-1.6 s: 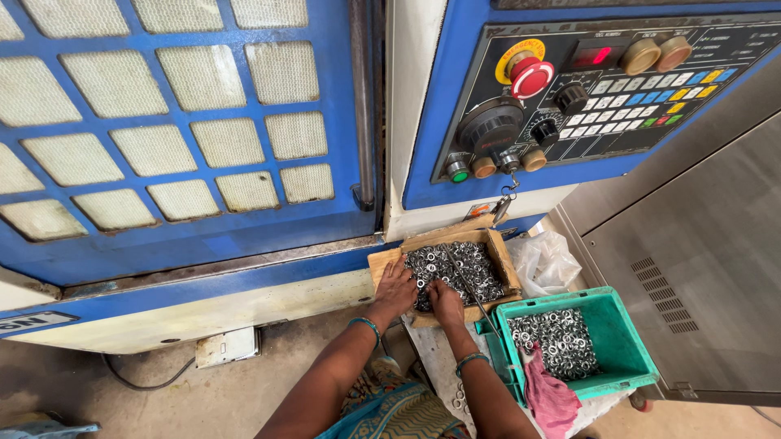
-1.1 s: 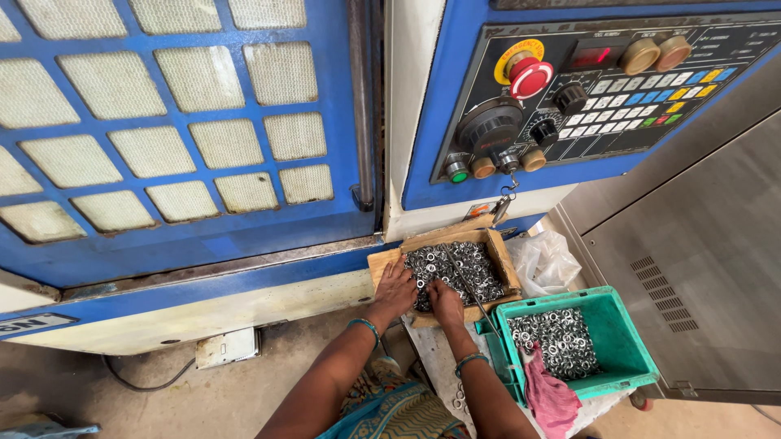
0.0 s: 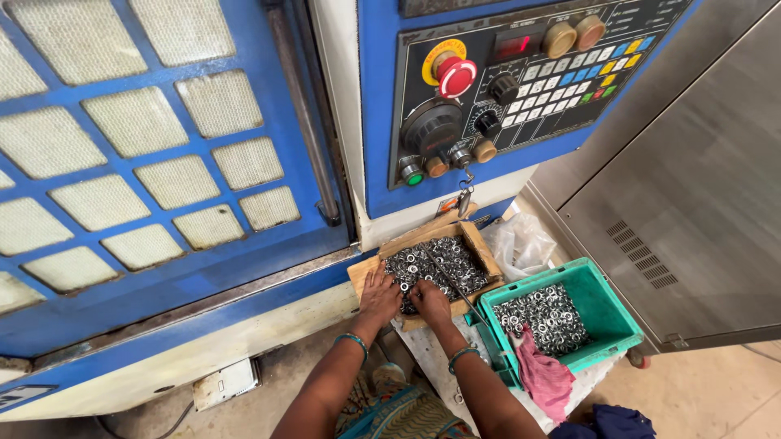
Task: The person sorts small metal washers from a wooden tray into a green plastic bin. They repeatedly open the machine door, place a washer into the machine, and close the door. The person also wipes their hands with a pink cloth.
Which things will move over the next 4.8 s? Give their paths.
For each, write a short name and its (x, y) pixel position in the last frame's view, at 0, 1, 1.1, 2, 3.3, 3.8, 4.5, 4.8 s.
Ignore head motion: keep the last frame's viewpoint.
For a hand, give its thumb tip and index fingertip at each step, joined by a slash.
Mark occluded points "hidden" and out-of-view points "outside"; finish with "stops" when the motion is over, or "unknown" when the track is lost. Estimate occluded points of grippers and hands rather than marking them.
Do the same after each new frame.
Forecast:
left hand: (403, 295)/(399, 287) (404, 302)/(399, 289) (405, 303)/(399, 290) (394, 322)/(400, 292) (375, 334)/(391, 292) (374, 335)/(389, 295) (373, 331)/(387, 291) (376, 328)/(389, 287)
right hand: (411, 295)/(415, 291) (412, 293)/(418, 289) (412, 293)/(417, 290) (410, 280)/(417, 279) (402, 280)/(411, 282) (402, 282)/(411, 283) (402, 278)/(410, 280) (404, 274)/(414, 277)

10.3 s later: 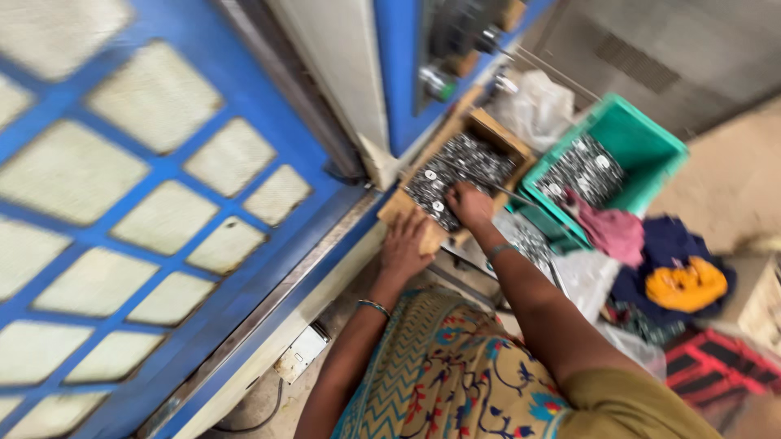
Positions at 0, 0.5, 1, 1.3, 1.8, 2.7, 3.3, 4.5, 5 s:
blue sliding machine door with grid window: (92, 284) (92, 284) (92, 284) (92, 284) (92, 284) (92, 284) (92, 284) (99, 277) (62, 307)
left hand: (432, 258)/(428, 216) (430, 258)/(424, 215) (429, 261)/(424, 219) (430, 262)/(425, 220) (430, 261)/(427, 219) (432, 256)/(431, 214) (436, 260)/(433, 215) (277, 88)/(301, 93) (241, 121)/(270, 125)

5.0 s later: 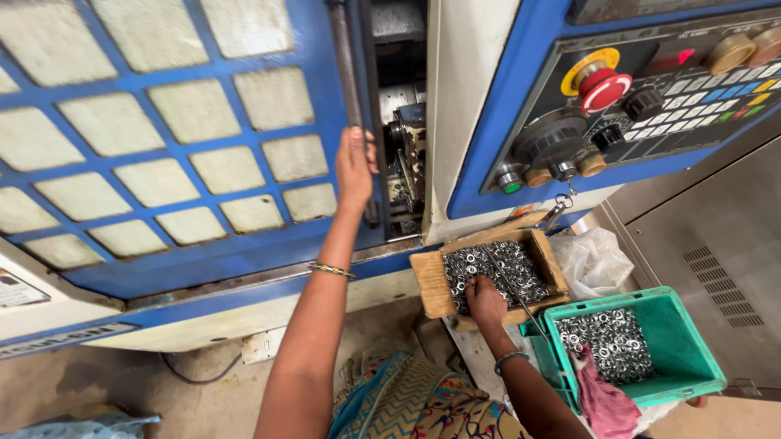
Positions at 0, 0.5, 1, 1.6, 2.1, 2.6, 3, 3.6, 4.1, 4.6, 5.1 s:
blue sliding machine door with grid window: (157, 183) (135, 185) (158, 180) (152, 182) (146, 180) (148, 175) (148, 173) (156, 184) (152, 187) (155, 187) (148, 181)
left hand: (356, 130)/(373, 144) (334, 130)/(351, 140) (361, 121)/(374, 136) (358, 131)/(369, 139) (354, 131)/(365, 138) (356, 130)/(362, 135) (357, 128)/(367, 135) (345, 131)/(359, 138) stops

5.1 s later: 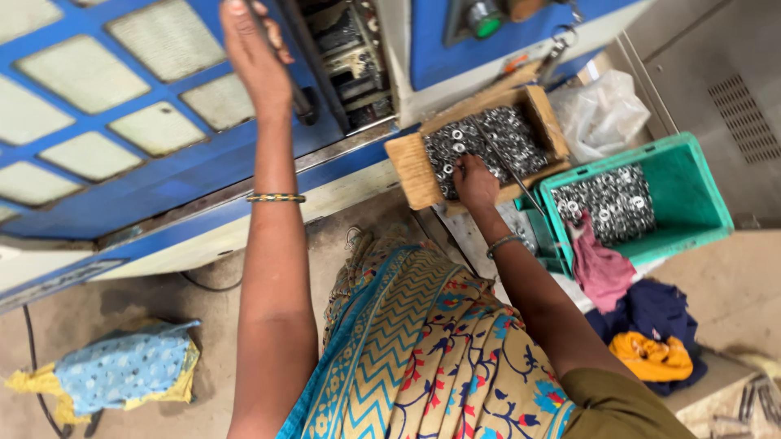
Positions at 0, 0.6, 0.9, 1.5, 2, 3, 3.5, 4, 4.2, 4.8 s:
blue sliding machine door with grid window: (22, 112) (0, 113) outside outside outside outside outside outside outside outside
small metal washer: hidden hidden hidden hidden (428, 194) (222, 164) (103, 62) (96, 53) (99, 52) (106, 49)
left hand: (230, 1)/(261, 3) (238, 8)/(266, 15) (238, 11)/(267, 19) (247, 13)/(274, 24) (114, 54)/(159, 58) outside outside outside outside outside
right hand: (456, 169)/(460, 163) (456, 169)/(461, 163) (455, 169)/(460, 164) (455, 170)/(457, 169) (424, 193)/(426, 192) (221, 171)/(226, 168) (104, 67)/(108, 65) (91, 57)/(98, 57) (97, 59)/(102, 57) (106, 60)/(109, 53)

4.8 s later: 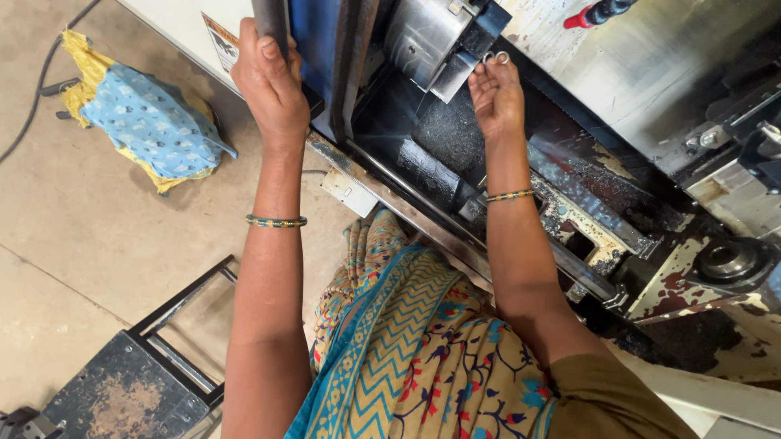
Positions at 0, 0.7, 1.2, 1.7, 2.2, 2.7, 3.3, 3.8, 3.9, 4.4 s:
blue sliding machine door with grid window: (317, 51) (312, 64) (311, 71) (310, 73) (308, 74) (307, 75) (306, 78) (309, 74) (309, 74) (308, 67)
small metal washer: (503, 57) (494, 55) (493, 60) (491, 62) (491, 64) (493, 62) (489, 66) (494, 66) stops
left hand: (263, 40)/(282, 45) (256, 31)/(279, 32) (258, 43)/(281, 57) (255, 49)/(280, 57) (254, 52)/(280, 57) (252, 53)/(278, 59) (253, 56)/(276, 57) (251, 52)/(275, 52) (249, 54)/(273, 49) (247, 65)/(273, 55)

